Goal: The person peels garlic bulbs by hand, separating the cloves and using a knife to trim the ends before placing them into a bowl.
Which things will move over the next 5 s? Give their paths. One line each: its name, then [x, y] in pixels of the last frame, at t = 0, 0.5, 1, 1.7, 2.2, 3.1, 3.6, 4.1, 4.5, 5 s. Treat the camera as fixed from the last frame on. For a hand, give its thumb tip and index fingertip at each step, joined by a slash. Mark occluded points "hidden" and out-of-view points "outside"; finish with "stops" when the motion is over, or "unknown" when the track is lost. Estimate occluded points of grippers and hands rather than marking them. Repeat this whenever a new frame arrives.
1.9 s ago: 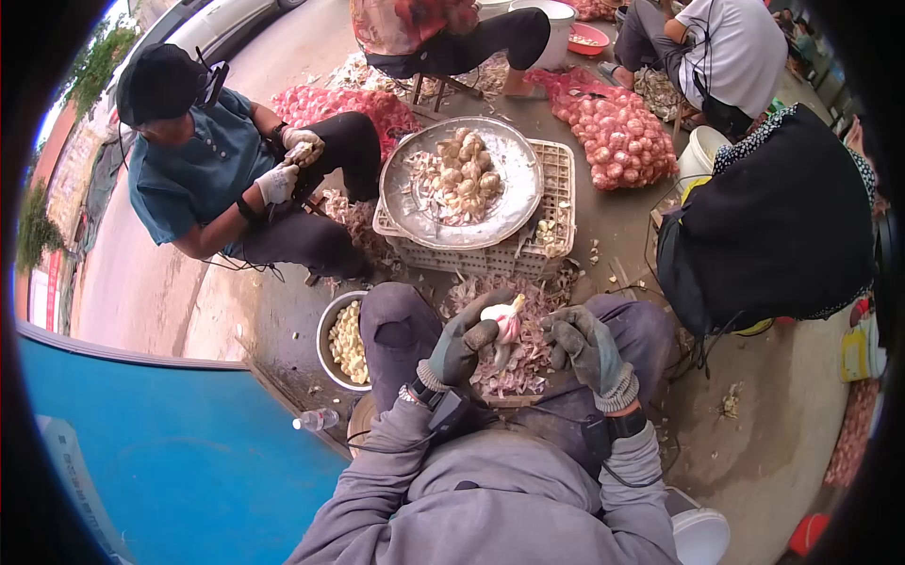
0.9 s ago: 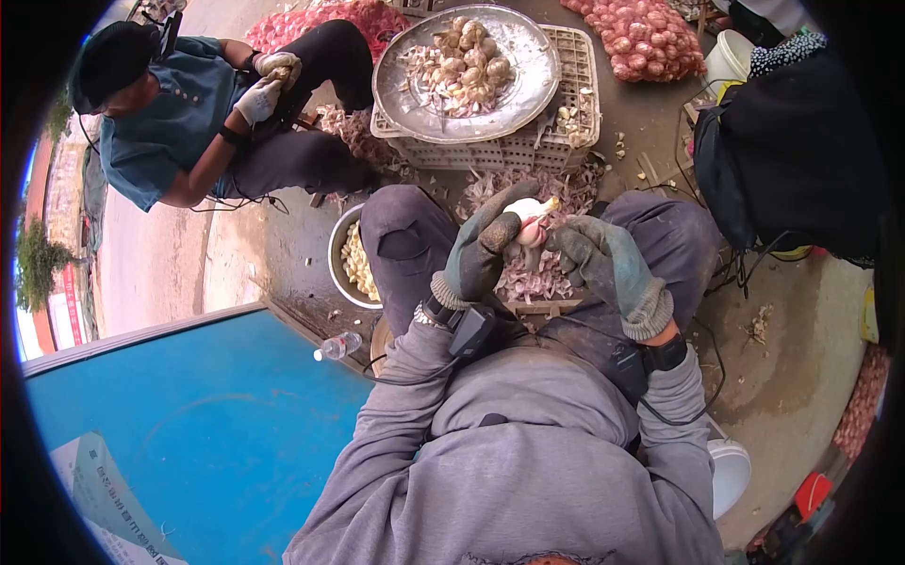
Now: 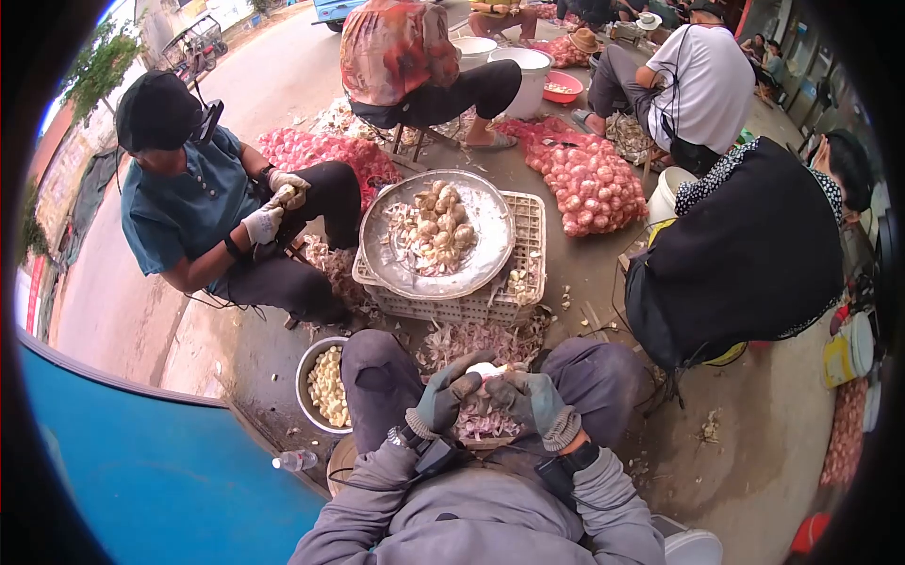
garlic bulb with stem: [486, 377] [473, 363] [481, 373] [488, 376] [482, 376] [479, 380] [486, 387] [492, 393] [491, 398] [480, 374]
left hand: [477, 378]/[488, 357] [462, 359]/[477, 346] [474, 373]/[489, 353] [478, 378]/[490, 361] [470, 373]/[481, 362] [468, 383]/[485, 358] [473, 386]/[489, 362] [482, 397]/[498, 376] [484, 397]/[497, 384] [469, 374]/[483, 352]
right hand: [495, 386]/[490, 388] [482, 423]/[493, 417] [508, 392]/[509, 389] [504, 389]/[497, 397] [482, 406]/[497, 405] [523, 399]/[509, 405] [511, 401]/[503, 399] [503, 402]/[494, 412] [499, 411]/[502, 417] [482, 433]/[496, 431]

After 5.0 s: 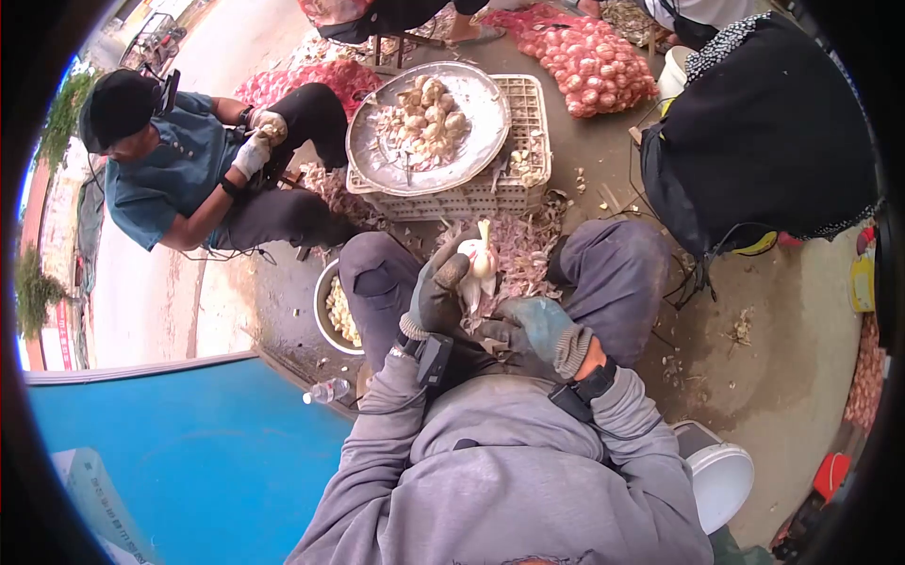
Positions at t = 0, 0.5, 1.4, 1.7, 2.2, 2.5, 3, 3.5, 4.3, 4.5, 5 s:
garlic bulb with stem: [478, 258] [483, 277] [486, 282] [490, 285] [488, 275] [466, 258] [485, 280] [488, 282] [496, 289] [490, 273] [479, 272]
left hand: [463, 259]/[481, 235] [472, 273]/[495, 250] [469, 273]/[497, 253] [479, 284]/[498, 262] [477, 270]/[492, 258] [450, 260]/[470, 238] [469, 276]/[495, 252] [478, 281]/[499, 255] [479, 282]/[495, 266] [476, 267]/[487, 249] [468, 278]/[487, 243]
right hand: [492, 329]/[508, 325] [521, 284]/[516, 296] [511, 289]/[507, 304] [502, 290]/[505, 309] [482, 328]/[494, 318] [496, 334]/[500, 325] [518, 291]/[514, 295] [528, 285]/[520, 298] [504, 312]/[515, 323] [489, 326]/[498, 318] [528, 309]/[523, 312]

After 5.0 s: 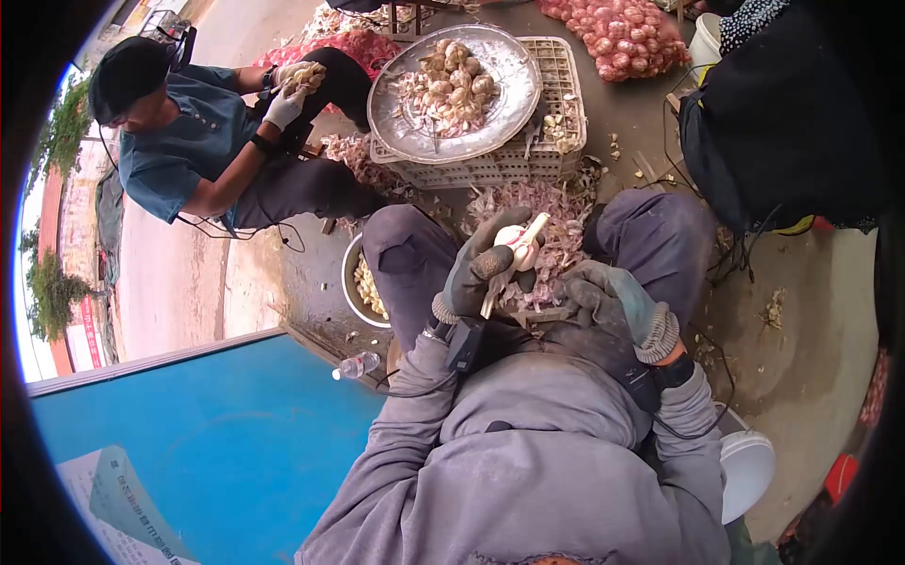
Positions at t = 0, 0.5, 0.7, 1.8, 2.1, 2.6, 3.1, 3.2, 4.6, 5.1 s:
garlic bulb with stem: [518, 247] [533, 259] [534, 260] [532, 255] [525, 244] [524, 256] [531, 263] [532, 263] [516, 247] [523, 258]
left hand: [507, 255]/[525, 215] [519, 255]/[546, 231] [519, 256]/[547, 233] [529, 253]/[538, 232] [509, 241]/[531, 221] [506, 257]/[533, 227] [514, 258]/[543, 236] [516, 260]/[545, 236] [503, 248]/[522, 222] [510, 267]/[537, 221]
right hand: [570, 288]/[564, 289] [569, 271]/[558, 282] [570, 271]/[559, 282] [535, 299]/[548, 299] [527, 310]/[530, 306] [574, 278]/[552, 288] [563, 273]/[558, 282] [561, 275]/[557, 282] [525, 309]/[529, 302] [577, 274]/[566, 279]

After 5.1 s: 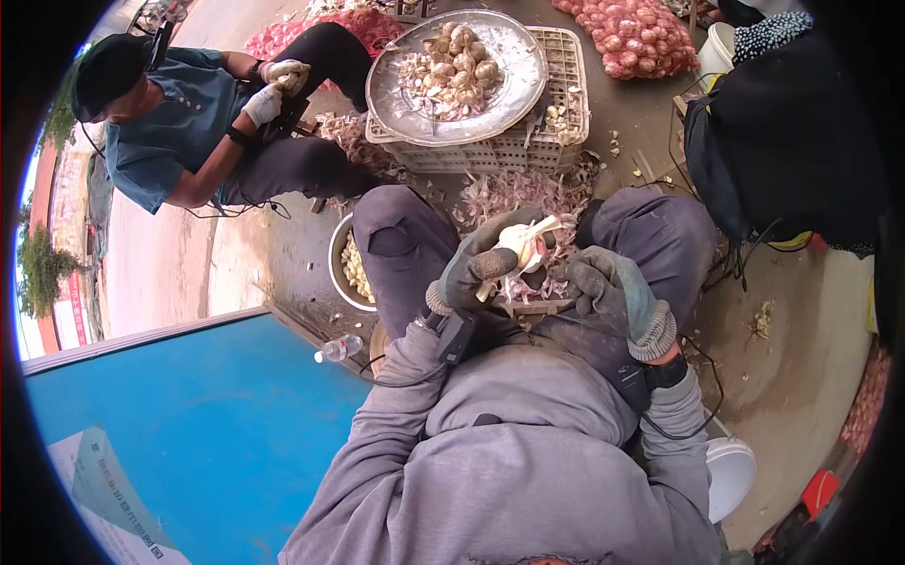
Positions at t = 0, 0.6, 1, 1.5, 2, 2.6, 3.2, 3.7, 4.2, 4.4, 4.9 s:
garlic bulb with stem: [520, 247] [531, 254] [533, 255] [541, 262] [534, 249] [518, 244] [531, 257] [535, 265] [542, 272] [537, 264] [474, 175]
left hand: [508, 256]/[537, 210] [513, 259]/[543, 225] [516, 254]/[551, 228] [532, 265]/[551, 239] [524, 250]/[536, 226] [515, 256]/[531, 215] [519, 265]/[546, 228] [524, 272]/[551, 239] [541, 288]/[562, 255] [538, 300]/[553, 247] [431, 171]/[495, 158]
right hand: [576, 268]/[563, 272] [565, 268]/[558, 279] [559, 266]/[553, 280] [555, 276]/[550, 289] [536, 296]/[548, 297] [569, 290]/[557, 289] [571, 265]/[564, 280] [568, 270]/[552, 282] [555, 285]/[549, 308] [544, 301]/[549, 309] [501, 266]/[511, 261]

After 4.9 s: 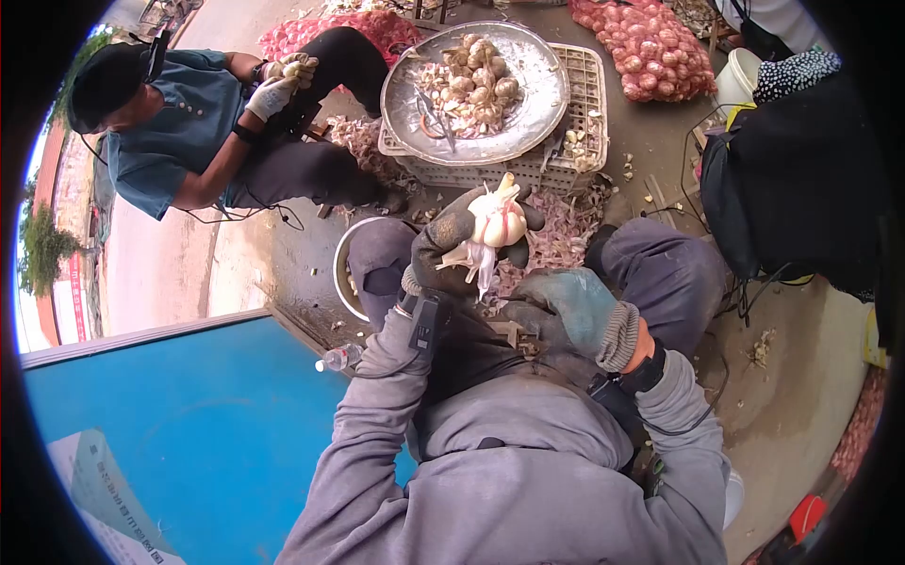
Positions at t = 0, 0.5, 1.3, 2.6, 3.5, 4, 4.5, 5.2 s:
garlic bulb with stem: [496, 219] [441, 74] [470, 46] [538, 97] [540, 118] [545, 123] [546, 114] [541, 106]
small dark-handled knife: [552, 144] [538, 132] [505, 105] stops
left hand: [453, 214]/[518, 199] [408, 78]/[435, 62] [453, 50]/[472, 26] [550, 119]/[535, 55] [557, 133]/[544, 85] [560, 143]/[550, 98] [563, 135]/[555, 89] [528, 86]/[566, 99]
right hand: [516, 311]/[526, 304] [503, 139]/[491, 132] [513, 57]/[496, 72] [555, 87]/[552, 83] [545, 103]/[548, 111] [556, 97]/[555, 113] [569, 84]/[557, 105] [585, 82]/[576, 123]

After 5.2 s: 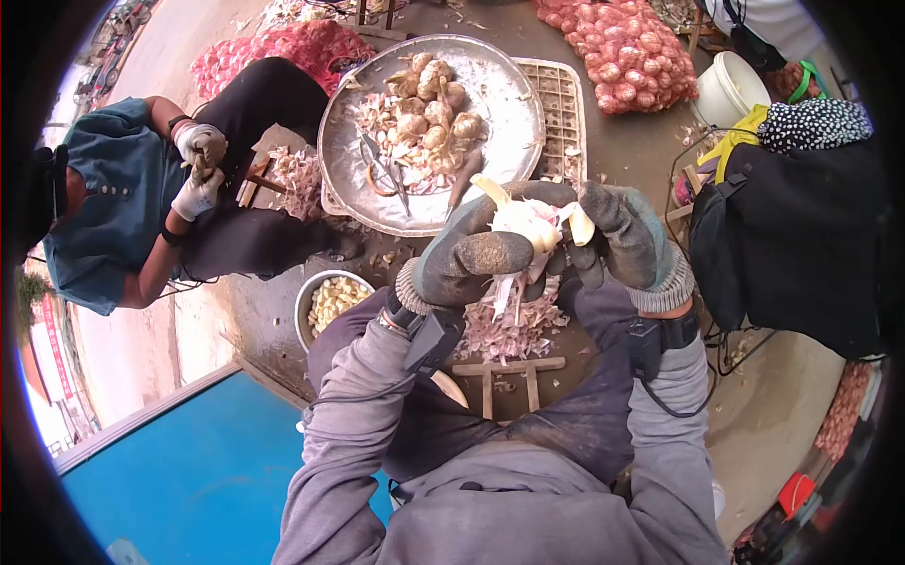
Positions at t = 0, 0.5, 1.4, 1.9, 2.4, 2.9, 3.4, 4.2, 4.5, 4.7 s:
garlic bulb with stem: [526, 226] [485, 198] [537, 227] [522, 218] [526, 212] [525, 213] [514, 201] [521, 211] [518, 206] [515, 195]
peeled garlic cloves: [578, 223] [576, 214] [575, 223] [574, 229] [586, 232] [580, 216] [586, 211] [575, 206] [572, 204] [604, 205]
left hand: [515, 231]/[557, 201] [468, 199]/[523, 172] [556, 267]/[548, 184] [539, 249]/[536, 178] [537, 233]/[550, 178] [542, 241]/[547, 187] [523, 209]/[529, 170] [539, 220]/[542, 189] [517, 197]/[540, 181] [512, 186]/[532, 171]
right hand: [590, 189]/[568, 233] [600, 183]/[558, 210] [563, 200]/[552, 208] [578, 199]/[548, 214] [592, 197]/[560, 221] [596, 192]/[557, 208] [599, 182]/[556, 181] [570, 192]/[558, 176] [583, 186]/[562, 181] [610, 176]/[581, 181]

